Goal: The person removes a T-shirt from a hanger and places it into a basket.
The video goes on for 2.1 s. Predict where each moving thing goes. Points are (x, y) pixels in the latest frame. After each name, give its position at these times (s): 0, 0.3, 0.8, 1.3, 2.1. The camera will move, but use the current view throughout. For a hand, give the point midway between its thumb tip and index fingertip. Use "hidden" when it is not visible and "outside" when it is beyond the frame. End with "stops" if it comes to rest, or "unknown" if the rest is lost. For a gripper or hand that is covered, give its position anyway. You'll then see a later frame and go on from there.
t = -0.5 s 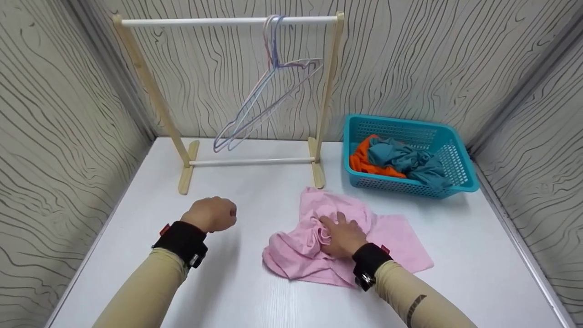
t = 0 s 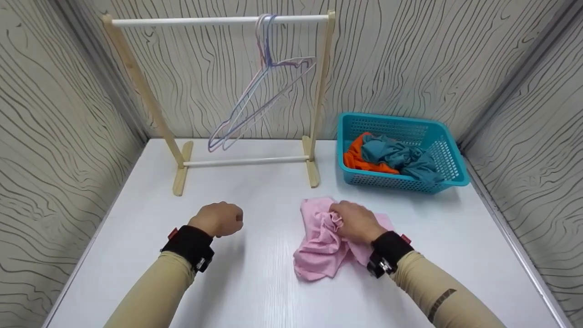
pink T-shirt: (331, 239) (354, 203) (386, 161) (384, 112) (367, 148)
right hand: (341, 230) (360, 194) (393, 144) (397, 104) (373, 161)

